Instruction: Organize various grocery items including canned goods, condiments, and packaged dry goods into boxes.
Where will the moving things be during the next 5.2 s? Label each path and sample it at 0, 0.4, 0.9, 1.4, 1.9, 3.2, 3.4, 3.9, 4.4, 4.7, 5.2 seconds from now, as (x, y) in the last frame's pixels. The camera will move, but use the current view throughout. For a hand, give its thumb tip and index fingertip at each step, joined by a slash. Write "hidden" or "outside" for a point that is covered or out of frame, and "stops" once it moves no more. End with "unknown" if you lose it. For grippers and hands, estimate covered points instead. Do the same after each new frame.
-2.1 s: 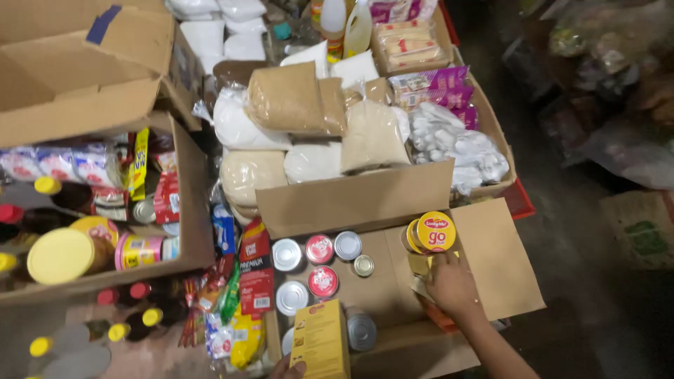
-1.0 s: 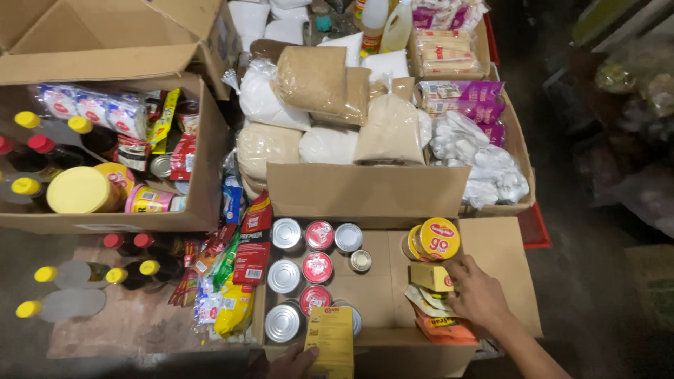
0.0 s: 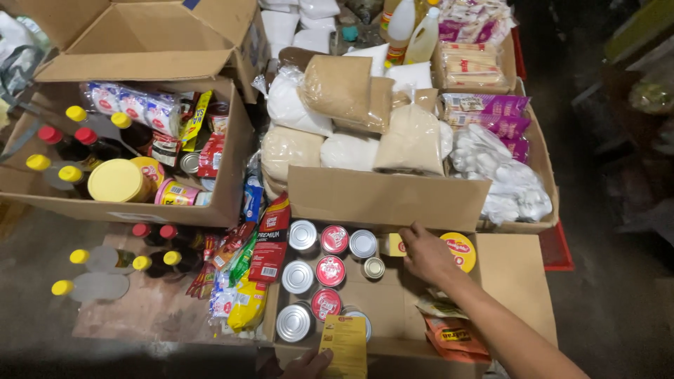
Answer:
yellow cream carton: (343, 346) (348, 349) (399, 314) (405, 283) (396, 268) (396, 295) (385, 315) (403, 307) (409, 268) (397, 259) (399, 258)
left hand: (329, 352)/(331, 348) (333, 355)/(332, 353) (387, 312)/(386, 326) (377, 287)/(377, 262) (377, 305)/(368, 266) (368, 312)/(371, 298) unknown
right hand: (408, 258)/(403, 233) (397, 254)/(395, 235) (407, 345)/(406, 300) (408, 289)/(415, 274) (399, 267)/(407, 255) unknown

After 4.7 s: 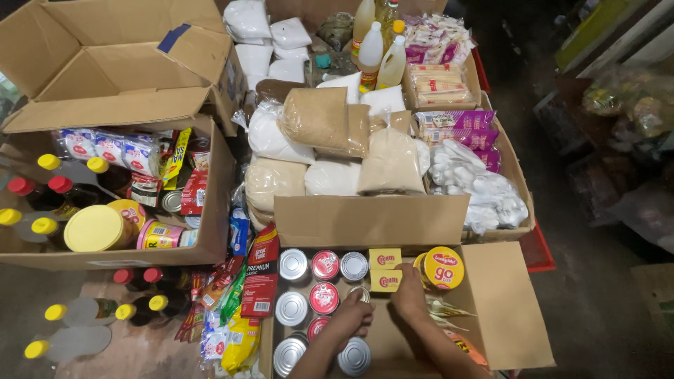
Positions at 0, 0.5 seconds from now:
left hand: (373, 306)/(365, 291) (380, 301)/(385, 284)

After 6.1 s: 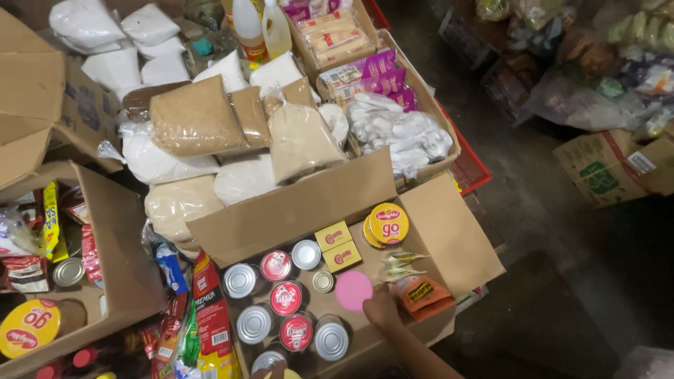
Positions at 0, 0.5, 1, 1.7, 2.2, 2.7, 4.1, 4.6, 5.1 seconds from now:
pink-lidded margarine tub: (354, 290) (362, 290) (362, 290) (362, 290) (354, 291) (432, 269) (397, 268) (401, 268) (411, 259)
jar with pale yellow lid: hidden hidden hidden (299, 374) (308, 335) (392, 282) (376, 271) (381, 266) (390, 259)
white mayonnaise pouch: (401, 259) (391, 257) (406, 270) (321, 299) (339, 299) stops
white mayonnaise pouch: (400, 273) (389, 271) (401, 282) (316, 306) (323, 305) stops
right hand: (367, 298)/(374, 287) (399, 276)/(396, 259) (417, 285)/(420, 282) (326, 310)/(324, 302) (360, 312)/(352, 265) (421, 286)/(450, 244) (386, 285)/(404, 248) (409, 287)/(421, 265) (423, 312)/(429, 288)

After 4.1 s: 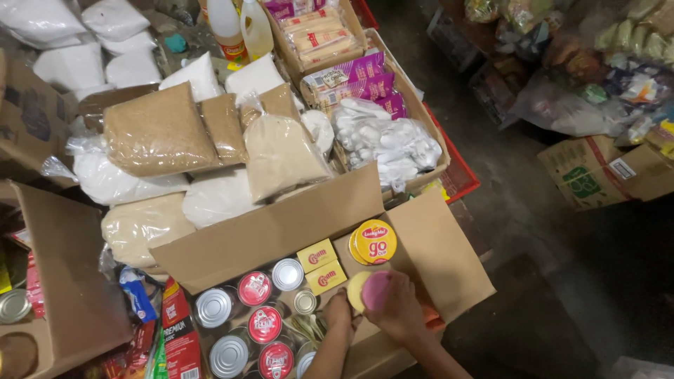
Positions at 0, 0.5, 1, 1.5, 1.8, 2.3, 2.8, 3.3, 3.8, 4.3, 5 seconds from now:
pink-lidded margarine tub: (379, 291) (384, 290) (394, 279) stops
jar with pale yellow lid: (358, 292) (364, 285) (373, 278) stops
white mayonnaise pouch: (313, 325) (313, 325) (313, 325) (313, 325) (313, 325) (313, 325) (305, 335) (369, 305) (356, 275) (339, 258) (344, 257)
white mayonnaise pouch: (301, 330) (301, 330) (301, 330) (301, 330) (301, 330) (301, 330) (301, 330) hidden hidden hidden (338, 336)
orange sauce pouch: (430, 313) (430, 313) (416, 314) (411, 320) (410, 324) (420, 321) stops
left hand: (344, 290)/(351, 290) (356, 288)/(360, 279) (361, 277)/(372, 280) (384, 312)/(393, 314) (390, 318)/(398, 321) (350, 365)/(349, 342) (290, 377)/(285, 360) (321, 309)/(315, 287) (319, 294)/(327, 267) (313, 311)/(319, 275) (316, 337)/(324, 325)
right hand: (367, 311)/(387, 271) (391, 315)/(404, 289) (405, 338)/(412, 312) (419, 334)/(419, 311) (429, 331)/(423, 318) (375, 325)/(375, 312) (313, 346)/(305, 334) (380, 306)/(372, 309) (367, 274)/(359, 270) (340, 269)/(341, 259) (343, 348)/(340, 317)

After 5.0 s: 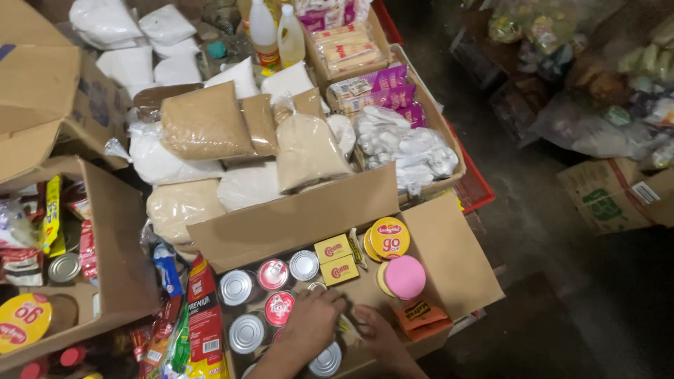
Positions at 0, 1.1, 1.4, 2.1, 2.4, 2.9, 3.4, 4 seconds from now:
white mayonnaise pouch: (357, 248) (357, 248) (357, 248) (357, 248) (357, 248) (367, 246) (370, 235) (367, 221)
white mayonnaise pouch: (350, 327) (405, 289) (398, 292) (398, 335) (403, 304) (388, 285) (382, 267) (375, 267)
left hand: (331, 318)/(339, 308) (377, 323)/(382, 315) (365, 323)/(375, 303) (367, 335)/(375, 323) (370, 297)/(383, 283) (362, 254)/(365, 252) (361, 244)/(366, 241) (362, 239)/(362, 236)
right hand: (355, 337)/(353, 308) (381, 328)/(377, 314) (369, 332)/(372, 313) (392, 324)/(383, 309) (380, 314)/(386, 301) (380, 289)/(383, 281) (379, 277)/(382, 260) (370, 287)/(370, 278)

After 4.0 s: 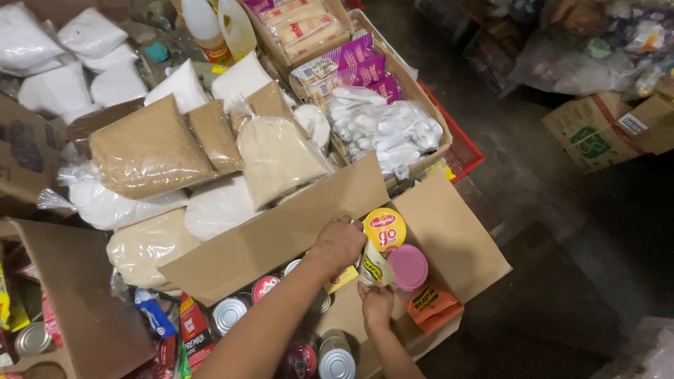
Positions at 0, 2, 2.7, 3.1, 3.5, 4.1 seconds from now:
white mayonnaise pouch: (357, 227) (339, 267) stops
white mayonnaise pouch: (374, 267) (363, 288) stops
yellow Go noodle cup: outside outside outside outside (38, 361) outside
left hand: (354, 247)/(355, 243) outside outside outside outside outside
right hand: (372, 287)/(370, 277) (354, 309)/(346, 302) (257, 362)/(259, 360) outside outside outside

